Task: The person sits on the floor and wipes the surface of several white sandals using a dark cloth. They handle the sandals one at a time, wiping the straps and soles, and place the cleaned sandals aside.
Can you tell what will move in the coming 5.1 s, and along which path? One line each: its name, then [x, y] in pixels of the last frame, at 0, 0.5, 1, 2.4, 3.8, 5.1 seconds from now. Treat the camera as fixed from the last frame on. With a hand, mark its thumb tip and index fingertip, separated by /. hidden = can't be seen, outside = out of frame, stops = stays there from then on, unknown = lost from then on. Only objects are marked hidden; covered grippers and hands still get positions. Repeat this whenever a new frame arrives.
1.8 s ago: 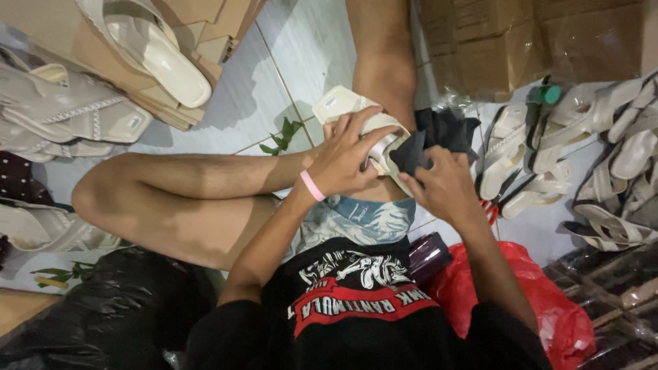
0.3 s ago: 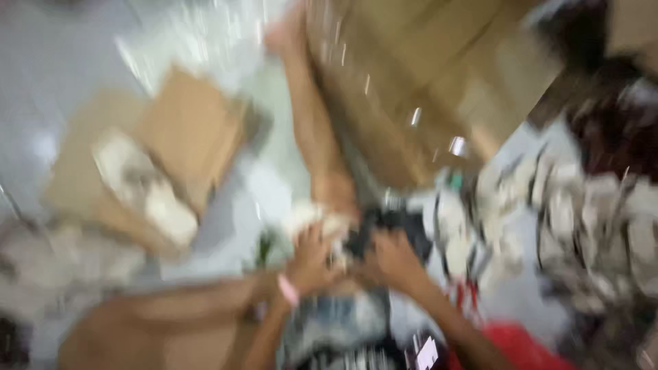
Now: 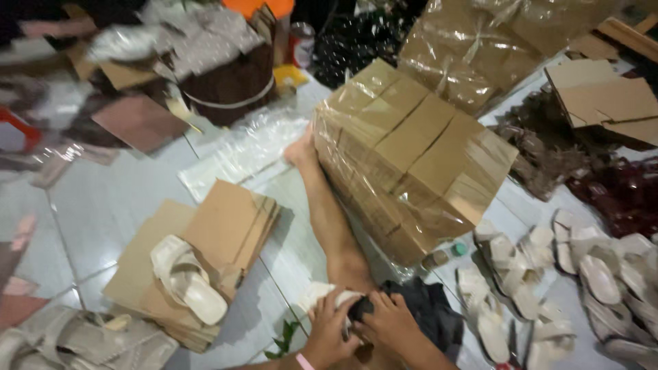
white cross-strap sandal: [329, 304] [334, 307] [337, 294] [338, 301] [239, 280] [213, 301]
white cross-strap sandal: [188, 280] [188, 280] [188, 280] [188, 280] [173, 272] [204, 262]
dark cloth: [422, 311] [427, 321] [404, 290] [406, 290] [412, 315] [406, 314]
left hand: [357, 337]/[357, 296] [360, 338]/[362, 299] [362, 321]/[360, 289] [360, 339]/[358, 304] [231, 255]/[187, 263] [241, 306]/[208, 294]
right hand: [358, 329]/[369, 322] [359, 331]/[364, 321] [385, 326]/[402, 324] [392, 338]/[399, 329] [351, 299]/[355, 291] [330, 290]/[338, 283]

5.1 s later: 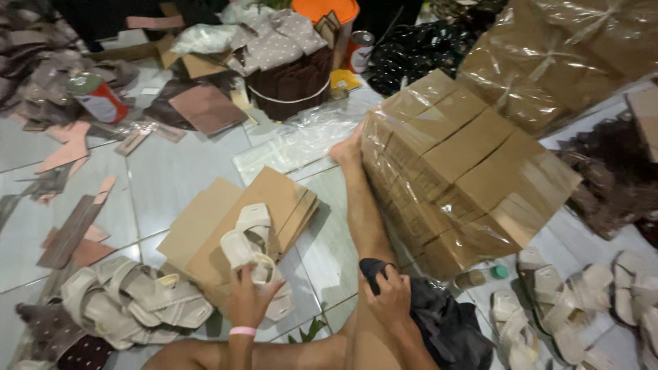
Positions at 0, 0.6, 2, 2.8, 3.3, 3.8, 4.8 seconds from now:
white cross-strap sandal: [257, 273] [289, 271] [282, 269] hidden hidden hidden hidden
white cross-strap sandal: [254, 236] [285, 232] [261, 239] hidden hidden hidden hidden
dark cloth: [440, 321] [425, 309] [416, 307] [474, 336] stops
left hand: [281, 282]/[253, 267] [294, 250]/[262, 239] [270, 268]/[249, 254] outside outside outside outside
right hand: [364, 281]/[372, 276] [329, 273]/[351, 261] [363, 279]/[367, 278] outside outside unknown

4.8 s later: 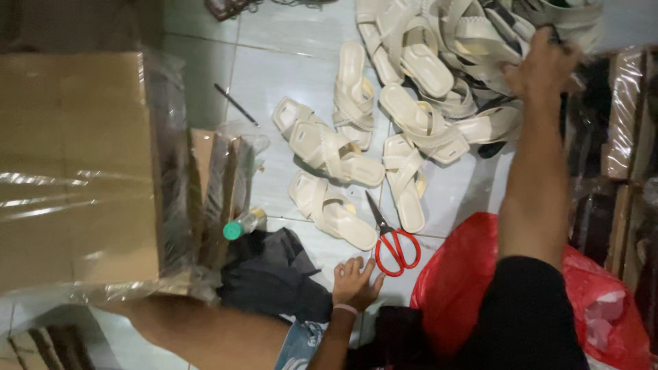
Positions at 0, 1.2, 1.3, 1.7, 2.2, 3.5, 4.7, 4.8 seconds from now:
dark cloth: [272, 275] [272, 275] [272, 275] [274, 280] [284, 280] [293, 346] [292, 340] [275, 322]
white cross-strap sandal: [555, 21] outside outside outside outside [249, 354] outside outside
left hand: [382, 274]/[371, 257] outside outside outside outside outside/[225, 349] outside outside
right hand: [502, 65]/[540, 38] outside [217, 337]/[210, 320] [260, 288]/[259, 271] [275, 285]/[274, 267] [287, 324]/[268, 310] [290, 352]/[270, 308] [278, 343]/[267, 296]

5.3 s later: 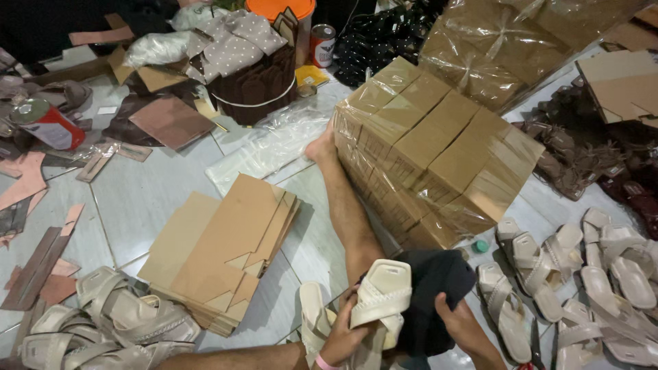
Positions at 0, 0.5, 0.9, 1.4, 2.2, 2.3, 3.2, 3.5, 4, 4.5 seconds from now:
dark cloth: [432, 300] [418, 311] [432, 310] [418, 314] [405, 310] [410, 314] [411, 310] [398, 298] [382, 295] [389, 299]
white cross-strap sandal: [379, 306] [339, 293] [380, 315] [339, 289] [318, 284] [326, 289] [366, 306] [383, 336] [397, 336] [428, 330]
left hand: [375, 329]/[370, 296] [339, 311]/[336, 286] [369, 329]/[367, 299] [335, 301]/[337, 283] [315, 311]/[313, 283] [317, 314]/[312, 286] [352, 320]/[350, 296] [367, 346]/[378, 315] [382, 354]/[390, 314] [404, 343]/[409, 324]
right hand: [441, 294]/[438, 280] [477, 295]/[450, 286] [471, 295]/[439, 285] [492, 305]/[459, 308] [467, 340]/[464, 337] [477, 331]/[472, 326] [405, 342]/[397, 326] [393, 348]/[385, 331] [430, 347]/[421, 340] [482, 345]/[485, 336]

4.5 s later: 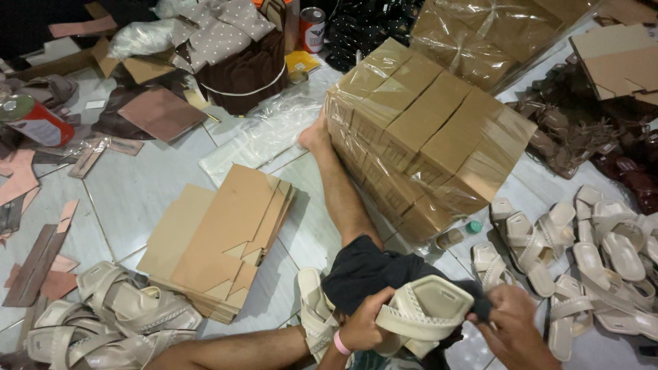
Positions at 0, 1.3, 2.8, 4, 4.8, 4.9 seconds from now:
dark cloth: [386, 283] [475, 298] [482, 303] [451, 295] [441, 284] [439, 285]
white cross-strap sandal: [424, 311] [388, 248] [388, 246] [381, 254] [383, 250] [381, 246]
clear bottle with green cap: [456, 235] [475, 232] [510, 251] [445, 232] stops
left hand: [401, 325]/[405, 306] [380, 259]/[379, 245] [351, 260]/[389, 250] [349, 266]/[364, 256] [350, 269]/[364, 253] [344, 268]/[363, 251]
right hand: [478, 323]/[480, 315] [462, 232]/[481, 229] [538, 251]/[552, 259] [395, 298]/[400, 294] [388, 300]/[390, 294] [387, 318]/[391, 314]

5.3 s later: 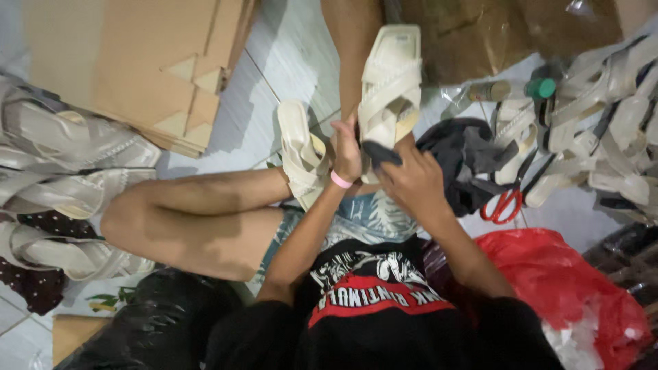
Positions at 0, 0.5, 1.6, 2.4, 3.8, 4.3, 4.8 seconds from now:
dark cloth: [458, 162] [458, 160] [460, 159] [456, 157] [468, 149] [473, 150] [480, 154]
white cross-strap sandal: [390, 98] [382, 104] [379, 108] [376, 128] [369, 140] [372, 146] [366, 148]
left hand: [334, 123]/[365, 103] [339, 131]/[361, 109] [349, 120]/[357, 108] [359, 147]/[357, 123] [360, 148]/[358, 133] [361, 153]/[358, 138] [354, 155]/[358, 142]
right hand: [382, 175]/[388, 172] [400, 185]/[408, 185] [385, 159]/[394, 153] [401, 185]/[409, 178] [421, 150]/[423, 152] [418, 161]/[425, 160] [549, 110]/[587, 106]

